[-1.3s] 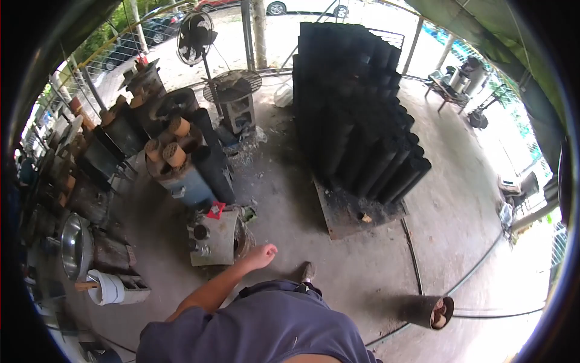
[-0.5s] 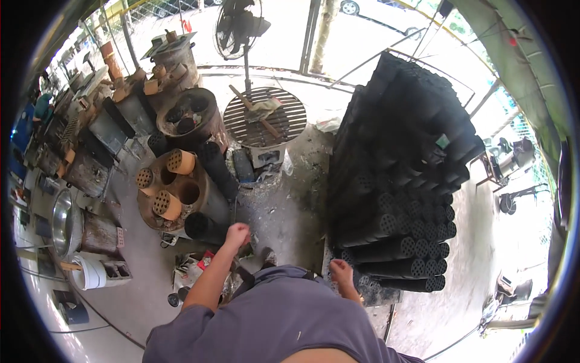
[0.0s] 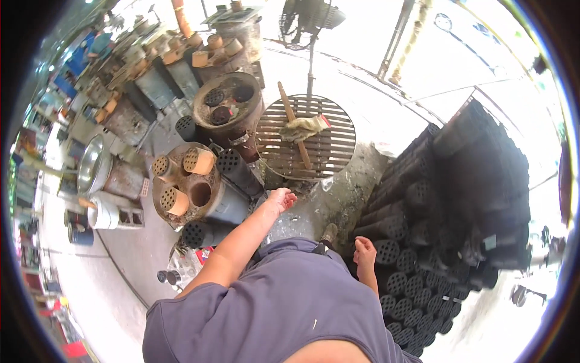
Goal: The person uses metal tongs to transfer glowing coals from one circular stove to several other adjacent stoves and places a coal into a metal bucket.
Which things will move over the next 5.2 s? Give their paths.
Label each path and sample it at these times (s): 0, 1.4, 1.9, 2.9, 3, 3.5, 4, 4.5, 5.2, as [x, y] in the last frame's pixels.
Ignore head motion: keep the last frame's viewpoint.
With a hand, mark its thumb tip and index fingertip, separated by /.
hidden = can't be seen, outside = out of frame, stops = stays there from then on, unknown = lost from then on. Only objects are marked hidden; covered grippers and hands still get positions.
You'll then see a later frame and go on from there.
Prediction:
left hand: [289, 191]/[292, 192] [284, 279]/[285, 278] [281, 335]/[281, 332] outside outside [107, 303]/[108, 301] [109, 263]/[110, 264] [100, 204]/[102, 204] [105, 188]/[107, 188]
right hand: [358, 242]/[358, 240] [279, 186]/[277, 191] [221, 319]/[223, 318] [127, 329]/[129, 327] [128, 321]/[130, 319] [135, 288]/[138, 287] [150, 245]/[153, 245] [154, 220]/[158, 221] [166, 213]/[171, 218]

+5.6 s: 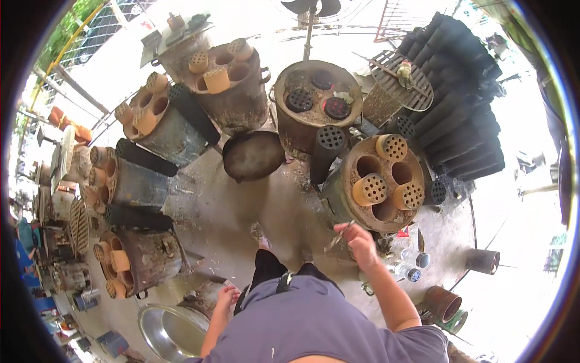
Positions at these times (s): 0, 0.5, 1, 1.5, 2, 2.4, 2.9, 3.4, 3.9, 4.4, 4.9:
metal tongs: [339, 237] [340, 136] [374, 49] [369, 46] [356, 22] [353, 31] [360, 46] [356, 36] [339, 10] [336, 15] [357, 48]
black-topped burning honeycomb briquette: [337, 108] [337, 108] [337, 108] [337, 108] [337, 108] [337, 108] [337, 108] [334, 104] [311, 69] [297, 70] [299, 70]
left hand: [233, 290]/[234, 287] [192, 227]/[193, 224] [194, 211]/[195, 209] [209, 161]/[210, 162] [207, 152]/[208, 153] [200, 165]/[202, 165] [196, 169]/[198, 168] [200, 179]/[202, 177] [196, 182]/[198, 181] [188, 189]/[191, 188] [193, 183]/[196, 182]
right hand: [349, 243]/[341, 231] [446, 177]/[437, 121] [447, 45]/[431, 32] [416, 19]/[411, 23] [391, 5]/[397, 9] [387, 7]/[403, 17] [396, 31]/[402, 32] [379, 6]/[382, 15] outside outside [389, 32]/[399, 32]

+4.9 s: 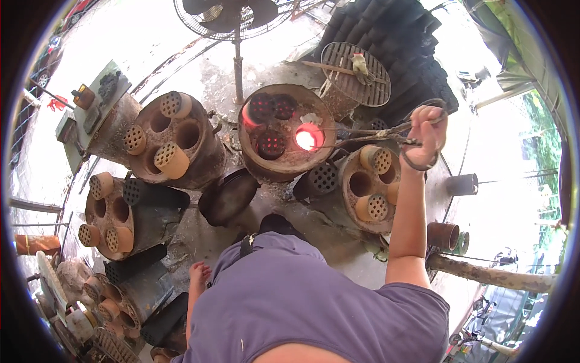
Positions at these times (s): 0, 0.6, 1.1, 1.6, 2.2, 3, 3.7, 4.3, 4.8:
metal tongs: [383, 135] [378, 121] [366, 111] [384, 96] [407, 105] [352, 113] [341, 107] [356, 107] [479, 189]
glowing honeycomb briquette: [305, 140] [305, 140] [311, 138] [326, 118] [322, 109] [308, 102] stops
spent tan honeycomb briquette: hidden hidden hidden hidden hidden hidden [331, 134] [340, 133] [416, 201]
left hand: [202, 266]/[203, 262] [230, 273]/[228, 269] [228, 285]/[226, 280] [232, 290]/[231, 287] [233, 296]/[232, 293] [233, 284]/[231, 280] [237, 287]/[236, 284] [238, 291]/[237, 289] [223, 274]/[224, 271]
right hand: [427, 124]/[431, 115] [398, 108]/[401, 103] [382, 75]/[385, 82] [411, 38]/[415, 47] [455, 69]/[451, 73] [343, 100]/[349, 98] [332, 87]/[345, 87] [354, 79]/[361, 83] [525, 183]/[517, 188]

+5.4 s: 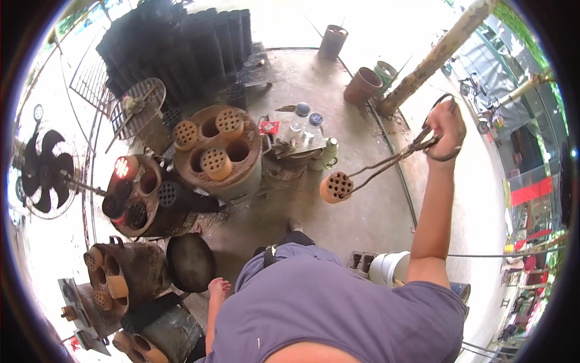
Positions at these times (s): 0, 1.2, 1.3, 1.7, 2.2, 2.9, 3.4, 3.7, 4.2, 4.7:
metal tongs: [403, 154] [434, 123] [430, 117] [407, 71] [398, 9] [402, 56] [414, 56] [416, 81] [357, 117] [250, 195]
spent tan honeycomb briquette: [336, 187] [413, 125] [411, 119] [397, 78] [382, 3] hidden hidden hidden hidden hidden
left hand: [221, 281]/[221, 277] [308, 177]/[309, 177] [314, 163]/[315, 164] [319, 156]/[318, 158] [343, 134]/[342, 136] [362, 137]/[359, 137] [395, 226]/[394, 226] [399, 225]/[395, 227] [365, 271]/[362, 272] [337, 302]/[335, 302]
right hand: [445, 102]/[441, 113] [444, 114]/[445, 117] [439, 107]/[441, 111] [411, 61]/[413, 63] [401, 8]/[405, 10] [398, 48]/[401, 50] [426, 37]/[418, 35] [433, 49]/[420, 45] [385, 73]/[350, 67] [291, 117]/[248, 110]

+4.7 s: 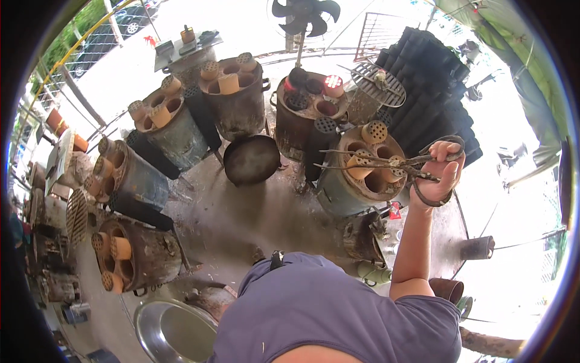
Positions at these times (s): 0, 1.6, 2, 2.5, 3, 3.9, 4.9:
metal tongs: [397, 164] [343, 26] [362, 40] [353, 46] [337, 73] [362, 39] [333, 38]
glowing honeycomb briquette: [333, 85] [329, 67] [327, 69] [322, 73] [320, 91] [318, 82] [318, 82]
left hand: [231, 303]/[230, 301] [207, 212]/[208, 212] [207, 201]/[208, 200] [206, 217]/[207, 216] [205, 220]/[207, 219] [210, 209]/[211, 209] [211, 227]/[212, 227]
right hand: [459, 167]/[447, 146] [346, 7]/[350, 12] [380, 19]/[383, 23] [367, 24]/[370, 28] [347, 57]/[347, 59] [378, 24]/[382, 29] [343, 21]/[348, 23]

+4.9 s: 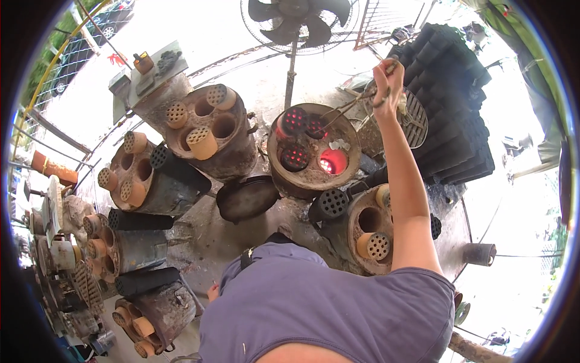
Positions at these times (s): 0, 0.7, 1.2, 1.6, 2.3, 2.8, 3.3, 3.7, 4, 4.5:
metal tongs: [359, 98] [394, 83] [401, 138] [379, 134] [367, 133] [376, 139] [388, 141] [371, 117] [359, 110] [348, 90]
black-topped burning honeycomb briquette: [316, 127] [337, 118] [344, 159] [338, 162] [334, 162] stops
left hand: [218, 283]/[219, 282] [215, 281]/[216, 279] [209, 272]/[210, 270] [209, 274]/[211, 272] [213, 277]/[214, 275] [214, 275]/[215, 273] [216, 277]/[217, 275] [215, 278]/[216, 276] [218, 277]/[219, 275] [220, 284]/[221, 283]
right hand: [380, 67]/[386, 66] [423, 43]/[426, 52] [434, 102]/[437, 109] [402, 99]/[404, 104] [385, 96]/[391, 101] [401, 107]/[405, 116] [415, 94]/[420, 107] [393, 98]/[398, 98] [368, 90]/[374, 88] [358, 56]/[362, 60]

